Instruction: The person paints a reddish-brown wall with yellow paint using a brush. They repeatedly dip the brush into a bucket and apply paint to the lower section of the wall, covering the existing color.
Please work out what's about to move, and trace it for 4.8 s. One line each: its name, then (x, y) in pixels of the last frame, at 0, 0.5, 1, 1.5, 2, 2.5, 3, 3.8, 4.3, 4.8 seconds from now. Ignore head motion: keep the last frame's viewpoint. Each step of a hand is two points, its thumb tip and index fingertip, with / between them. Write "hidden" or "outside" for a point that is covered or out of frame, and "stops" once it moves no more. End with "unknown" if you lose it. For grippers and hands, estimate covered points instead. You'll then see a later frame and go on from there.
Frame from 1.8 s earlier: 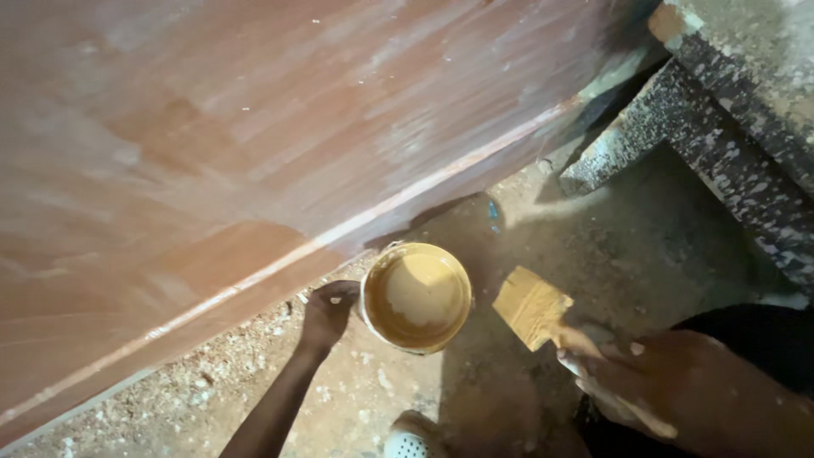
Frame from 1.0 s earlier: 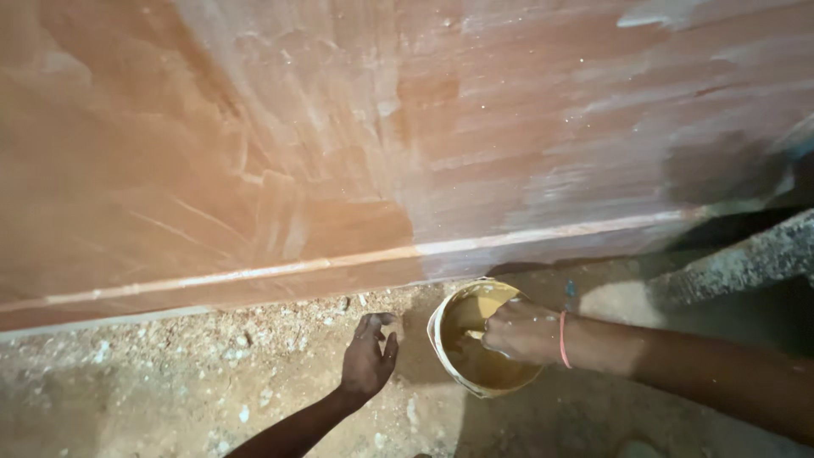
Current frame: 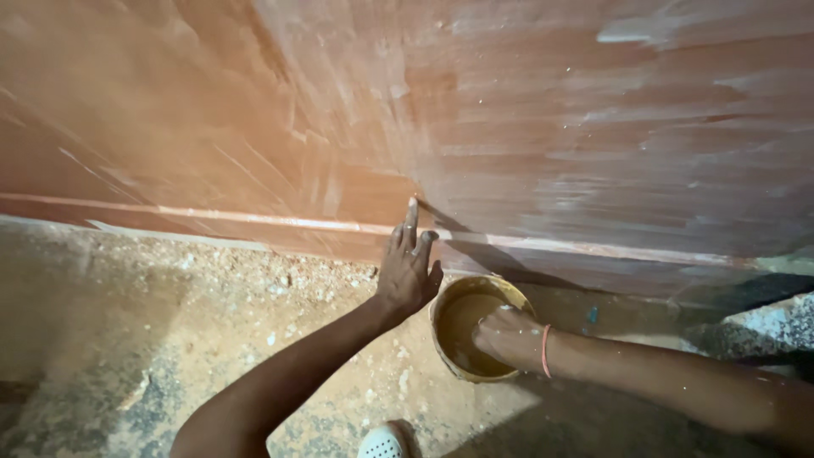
wooden-handled paintbrush: (481, 324) (492, 335) (504, 347) (559, 350) (582, 362) (575, 351) (596, 350) (607, 341) (569, 357) (675, 362)
left hand: (437, 263)/(431, 233) (587, 44)/outside (550, 66)/outside (644, 26)/outside (772, 68)/outside (709, 115)/outside (718, 116)/outside (689, 113)/outside (685, 128)/(722, 13) (710, 125)/outside
right hand: (492, 347)/(490, 344) (481, 352)/(478, 350) (506, 339)/(498, 331) (587, 371)/(578, 354) (629, 386)/(632, 367) (616, 349)/(602, 347) (639, 340)/(627, 341) (609, 330)/(602, 333) (583, 380)/(566, 365) (697, 389)/(670, 367)

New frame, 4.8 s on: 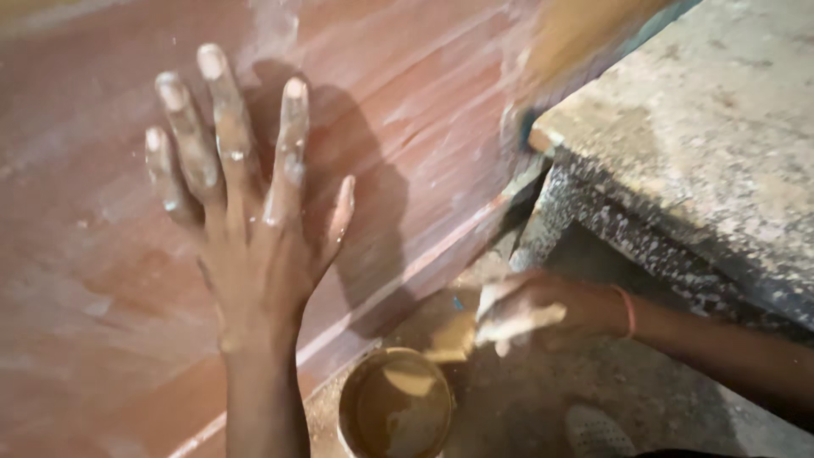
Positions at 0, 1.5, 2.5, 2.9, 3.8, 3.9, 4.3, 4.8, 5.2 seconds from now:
wooden-handled paintbrush: (481, 331) outside outside outside outside outside (579, 36) (554, 67) (637, 52)
right hand: (503, 337)/(481, 337) outside outside outside outside (604, 3)/outside (611, 33)/(606, 16) (563, 97)/(554, 83) (658, 61)/(655, 46)

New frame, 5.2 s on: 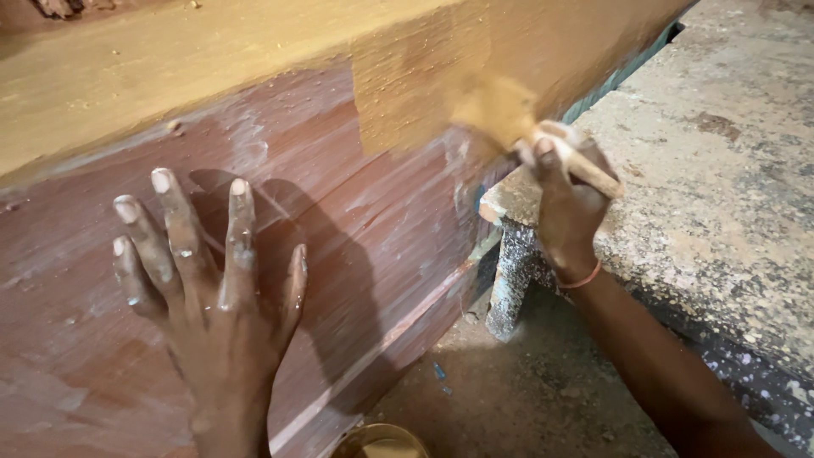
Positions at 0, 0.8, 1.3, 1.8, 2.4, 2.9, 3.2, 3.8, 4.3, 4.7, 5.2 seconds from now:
wooden-handled paintbrush: (530, 132) (525, 78) (520, 135) (468, 184) (478, 178) (520, 136) (519, 144) (460, 187) (470, 216) (458, 192) (528, 163)
right hand: (546, 138)/(544, 127) (533, 89)/(530, 79) (520, 158)/(520, 148) (493, 198)/(482, 191) (504, 187)/(493, 179) (530, 147)/(532, 134) (522, 153)/(519, 146) (464, 205)/(464, 190) (498, 229)/(484, 225) (479, 201)/(478, 189) (534, 170)/(538, 162)

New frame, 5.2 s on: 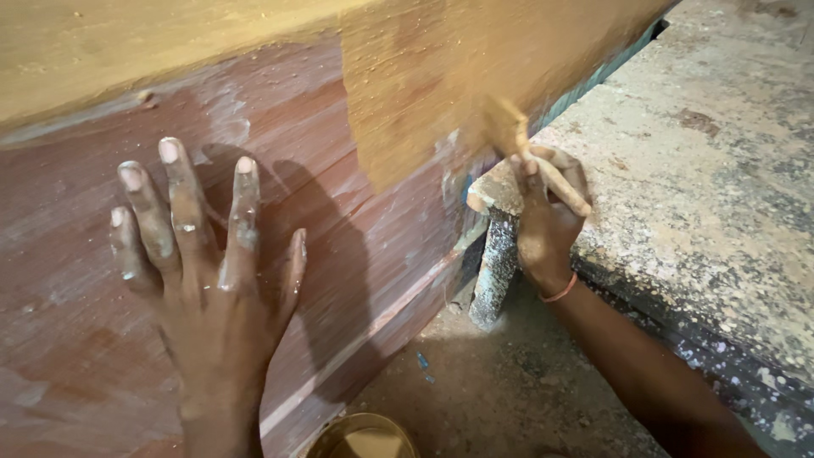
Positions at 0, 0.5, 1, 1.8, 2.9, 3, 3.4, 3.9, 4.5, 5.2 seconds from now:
wooden-handled paintbrush: (527, 153) (498, 164) (461, 193) (479, 177) (365, 457) outside outside (385, 387) (421, 367) (432, 355)
left hand: (301, 248)/(242, 163) (303, 246)/(243, 163) (297, 246)/(237, 162) (292, 244)/(233, 161) (249, 265)/(198, 223) (246, 268)/(197, 230) (234, 270)/(188, 247) unknown
right hand: (532, 160)/(536, 152) (507, 177)/(506, 171) (467, 212)/(466, 203) (486, 193)/(481, 182) outside outside outside (389, 386)/(381, 383) (436, 337)/(430, 340) (439, 325)/(431, 333)

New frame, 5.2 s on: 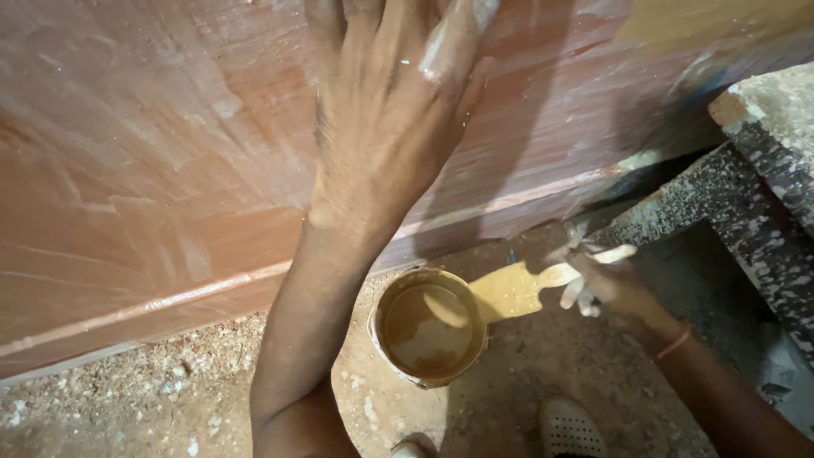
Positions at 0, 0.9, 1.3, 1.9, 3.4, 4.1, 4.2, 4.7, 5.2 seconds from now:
wooden-handled paintbrush: (541, 280) (759, 161) (806, 113) (763, 111) outside (710, 127) (709, 125) (701, 141) (594, 220)
left hand: (471, 69)/outside (506, 104)/outside (507, 107)/outside (525, 100)/outside (528, 109)/outside (533, 103)/outside (537, 102)/outside (569, 103)/outside (622, 88)/outside
right hand: (569, 257)/(550, 260) (755, 200)/(772, 159) (779, 143)/outside (761, 151)/(765, 107) outside (659, 149)/(663, 147) (660, 149)/(664, 147) (686, 196)/(684, 188) (632, 259)/(614, 265)

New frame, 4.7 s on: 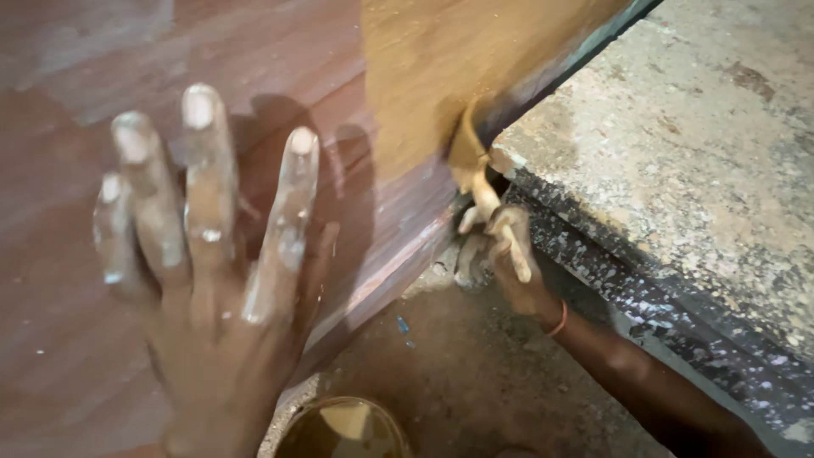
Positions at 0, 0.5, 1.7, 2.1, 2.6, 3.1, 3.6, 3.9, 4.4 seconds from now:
wooden-handled paintbrush: (481, 184) (436, 275) (487, 196) (453, 268) (423, 280) (388, 411) (346, 439) (351, 457) (399, 385)
left hand: (325, 237)/(296, 140) (374, 195)/(367, 89) (336, 224)/(335, 110) (333, 251)/(312, 141) (280, 342)/(282, 268) outside/(256, 412) outside/(265, 418) outside/(267, 421) outside/(268, 420)
right hand: (491, 233)/(488, 225) (478, 300)/(471, 306) (478, 238)/(477, 230) (474, 300)/(469, 289) (445, 311)/(436, 296) (426, 395)/(402, 385) (350, 445)/(354, 434) outside/(356, 453) (418, 350)/(412, 357)

